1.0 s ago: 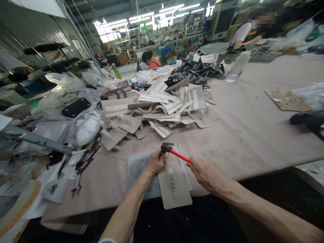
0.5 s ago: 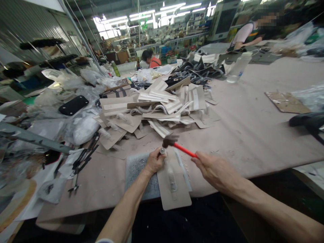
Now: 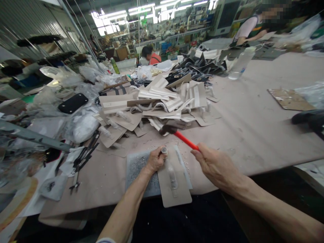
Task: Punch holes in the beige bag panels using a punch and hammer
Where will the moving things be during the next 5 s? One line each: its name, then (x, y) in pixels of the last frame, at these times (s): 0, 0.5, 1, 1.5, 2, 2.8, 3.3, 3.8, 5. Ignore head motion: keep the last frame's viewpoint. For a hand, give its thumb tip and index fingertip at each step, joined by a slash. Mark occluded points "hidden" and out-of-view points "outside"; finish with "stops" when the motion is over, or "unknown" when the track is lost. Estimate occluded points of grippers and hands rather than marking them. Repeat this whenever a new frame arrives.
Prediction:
red and black claw hammer: (194, 148) (195, 153) (207, 166) (207, 166) (207, 166) (207, 166) (206, 163) (209, 152) (201, 162)
white-wrapped metal punch: (164, 151) (164, 152) (164, 153) (149, 139) (158, 150) (164, 148) (168, 151) stops
beige bag panel with handle: (174, 180) (174, 180) (175, 181) (164, 170) (177, 179) stops
left hand: (166, 155)/(167, 154) (166, 155)/(167, 154) (166, 156)/(167, 152) (155, 140)/(152, 137) (163, 153)/(161, 150) (168, 151)/(167, 148) (170, 154)/(171, 151) stops
right hand: (193, 153)/(199, 160) (196, 156)/(198, 163) (173, 179)/(165, 178) (173, 169)/(171, 167) (170, 164)/(173, 164) (170, 166)/(172, 161) (202, 167)/(206, 163) (205, 157)/(210, 162) (202, 169)/(206, 172)

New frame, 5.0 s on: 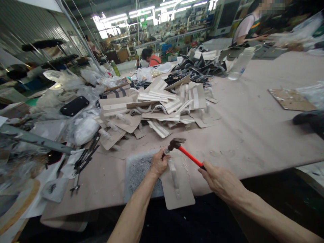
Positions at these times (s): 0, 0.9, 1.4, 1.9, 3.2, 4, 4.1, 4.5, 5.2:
red and black claw hammer: (199, 164) (208, 170) stops
white-wrapped metal punch: (167, 153) (154, 134) (142, 162) (138, 164) (142, 159) (160, 152) (159, 152) (163, 153) (164, 154)
left hand: (168, 157)/(170, 152) (161, 136)/(159, 134) (147, 165)/(145, 161) (141, 163)/(143, 159) (146, 159)/(145, 158) (163, 154)/(162, 151) (163, 154)/(162, 151) (165, 157)/(166, 153) (165, 158)/(167, 154)
right hand: (199, 171)/(204, 174) (171, 173)/(169, 169) unknown

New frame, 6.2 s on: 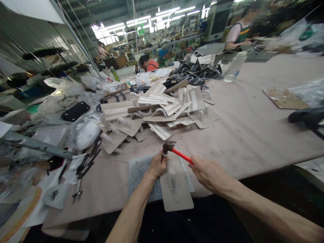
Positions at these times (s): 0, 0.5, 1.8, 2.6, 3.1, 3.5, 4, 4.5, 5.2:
red and black claw hammer: (189, 160) (190, 160) (213, 159) stops
right hand: (191, 164)/(194, 167) (193, 163)/(195, 167) (213, 157)/(214, 153) (214, 156)/(214, 152) (213, 157)/(214, 153) (211, 159)/(213, 154) (210, 159)/(212, 154) (209, 160)/(212, 154) (211, 158)/(212, 153)

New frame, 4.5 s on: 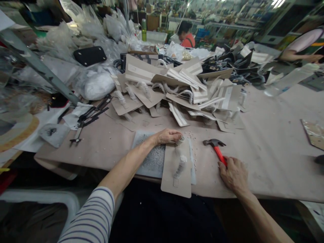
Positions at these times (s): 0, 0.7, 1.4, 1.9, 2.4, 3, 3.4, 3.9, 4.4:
beige bag panel with handle: (177, 169) (177, 169) (177, 169) (177, 169) (189, 164) (180, 168) (184, 169) (192, 156) (191, 160)
left hand: (183, 138)/(183, 139) (185, 137)/(184, 136) (188, 138)/(185, 135) (187, 144)/(185, 136) (184, 144)/(182, 138) stops
right hand: (220, 161)/(224, 157) (224, 161)/(226, 157) (225, 160)/(227, 156) (226, 160)/(227, 157) (225, 161)/(226, 157) (193, 161)/(194, 152) (190, 161)/(188, 152) (198, 155)/(202, 146) (196, 153)/(193, 147)

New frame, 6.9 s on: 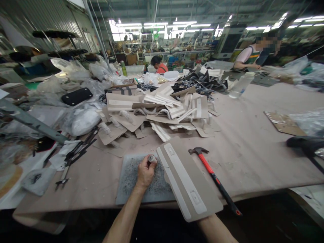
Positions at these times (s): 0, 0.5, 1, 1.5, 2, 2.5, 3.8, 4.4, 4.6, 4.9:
red and black claw hammer: (212, 174) (212, 174) (212, 174) (212, 174) (212, 174) (212, 174) (210, 174) (208, 163) (196, 170) (194, 168)
white-wrapped metal punch: (151, 159) (151, 159) (150, 159) (151, 158) (163, 154) (162, 154) (166, 158) stops
beige bag panel with handle: hidden hidden (172, 174) (172, 186) (173, 187) (173, 190) stops
left hand: (156, 161)/(154, 157) (156, 161)/(154, 158) (154, 161)/(153, 155) (155, 160)/(152, 157) (167, 158)/(165, 153) (167, 157)/(164, 153) (168, 163)/(170, 158) (167, 163)/(169, 159) stops

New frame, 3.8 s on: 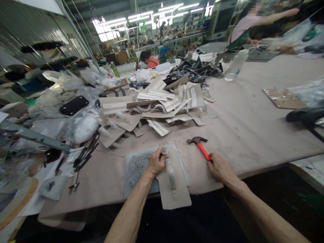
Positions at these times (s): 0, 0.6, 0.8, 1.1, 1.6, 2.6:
red and black claw hammer: (209, 160) (200, 150) (190, 158) (187, 157) (188, 163) (207, 165)
white-wrapped metal punch: (165, 151) (164, 152) (164, 153) (165, 152) (165, 155) (158, 144)
left hand: (166, 156)/(168, 151) (166, 156)/(168, 152) (166, 156)/(168, 153) (166, 156)/(167, 153) (166, 156)/(168, 153) (164, 146)/(162, 145)
right hand: (208, 161)/(209, 158) (193, 155)/(198, 160) (190, 159)/(195, 163) (190, 158)/(194, 163) (188, 165)/(192, 170) (164, 173)/(166, 170)

